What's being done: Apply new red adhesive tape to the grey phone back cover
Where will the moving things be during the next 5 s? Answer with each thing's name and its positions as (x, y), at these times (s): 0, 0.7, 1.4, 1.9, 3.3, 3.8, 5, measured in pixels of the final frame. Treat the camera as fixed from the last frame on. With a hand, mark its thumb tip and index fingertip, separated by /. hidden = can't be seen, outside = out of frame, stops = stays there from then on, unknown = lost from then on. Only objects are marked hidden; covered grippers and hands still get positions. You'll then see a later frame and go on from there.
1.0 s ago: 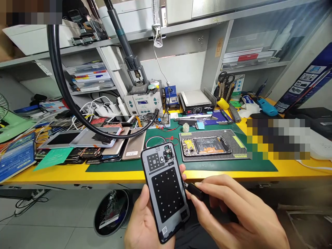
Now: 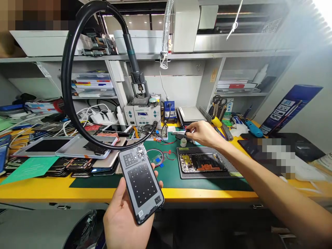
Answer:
grey phone back cover: (141, 183) (145, 180) (148, 193) (146, 198) (142, 195) (142, 193) (139, 190)
black handheld glue remover tool: (187, 136) (185, 136) (184, 171) (176, 182) (189, 205) (198, 217) (199, 226)
left hand: (128, 178)/(139, 164) (131, 175)/(140, 158) (126, 186)/(152, 170) (125, 195)/(153, 171) (117, 195)/(140, 166) (117, 192)/(140, 162) (121, 201)/(138, 163)
right hand: (184, 134)/(186, 132) (183, 133)/(187, 134) (184, 177)/(183, 167) (176, 186)/(172, 179) (192, 208)/(186, 204) (198, 214)/(193, 211) (198, 227)/(192, 223)

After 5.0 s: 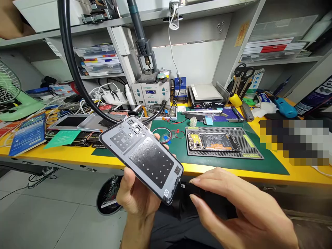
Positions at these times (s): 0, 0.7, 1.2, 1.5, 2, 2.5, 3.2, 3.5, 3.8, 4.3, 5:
grey phone back cover: (144, 158) (144, 159) (143, 157) (142, 158) (151, 163) (160, 175) (164, 173) (166, 172) (167, 173) stops
black handheld glue remover tool: (201, 193) (195, 204) (192, 208) (192, 209) (213, 182) (198, 112) (193, 115) (193, 114) (193, 113) (193, 114) (198, 111)
left hand: (126, 164)/(143, 135) (127, 165)/(142, 135) (128, 165)/(141, 137) (131, 166)/(143, 138) (135, 166)/(151, 143) (146, 167)/(161, 153) (150, 166)/(166, 155) (152, 163)/(170, 154) (151, 161)/(173, 154) (152, 163)/(172, 156) (154, 161)/(178, 155)
right hand: (200, 194)/(194, 190) (197, 205)/(191, 199) (194, 211)/(188, 203) (198, 210)/(193, 202) (211, 180)/(211, 173) (200, 107)/(202, 107) (191, 114)/(193, 113) (193, 113)/(196, 111) (195, 110)/(198, 111) (191, 115)/(193, 114) (194, 105)/(195, 106)

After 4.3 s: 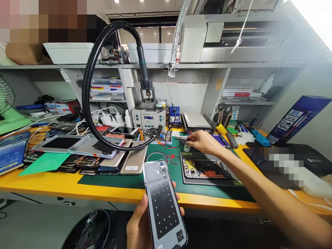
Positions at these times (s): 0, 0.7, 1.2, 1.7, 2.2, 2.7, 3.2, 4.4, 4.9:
grey phone back cover: (165, 206) (167, 205) (169, 210) (167, 216) (167, 217) (168, 218) (165, 220) (162, 218) (160, 214)
black handheld glue remover tool: (186, 140) (192, 140) (167, 172) (162, 179) (162, 186) (163, 187) (163, 201) (165, 227) (168, 243)
left hand: (149, 194)/(169, 185) (152, 191)/(175, 184) (150, 202)/(177, 199) (152, 204)/(173, 195) (152, 206)/(169, 192) (151, 206)/(164, 193) (151, 206)/(171, 194) (143, 208)/(179, 192) (139, 209)/(173, 190)
right hand: (185, 141)/(186, 140) (188, 135)/(189, 135) (168, 174)/(163, 170) (162, 180)/(156, 174) (166, 186)/(158, 185) (167, 188)/(159, 186) (170, 202)/(159, 203) (170, 227)/(162, 226) (172, 242)/(163, 239)

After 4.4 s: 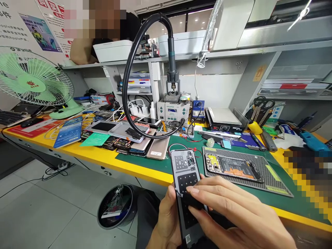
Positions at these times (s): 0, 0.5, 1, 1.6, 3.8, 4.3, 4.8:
grey phone back cover: (189, 196) (186, 193) (187, 188) (184, 183) (170, 154) (174, 157) (180, 150)
black handheld glue remover tool: (194, 202) (196, 215) (199, 223) (200, 239) hidden (240, 135) (212, 135)
left hand: (173, 183)/(204, 180) (169, 184)/(199, 176) (171, 182)/(197, 172) (167, 176)/(191, 165) (167, 143)/(178, 145) (169, 148)/(179, 153) (173, 146)/(183, 152)
right hand: (199, 203)/(192, 200) (200, 216)/(192, 210) (202, 226)/(196, 219) (204, 240)/(198, 232) unknown

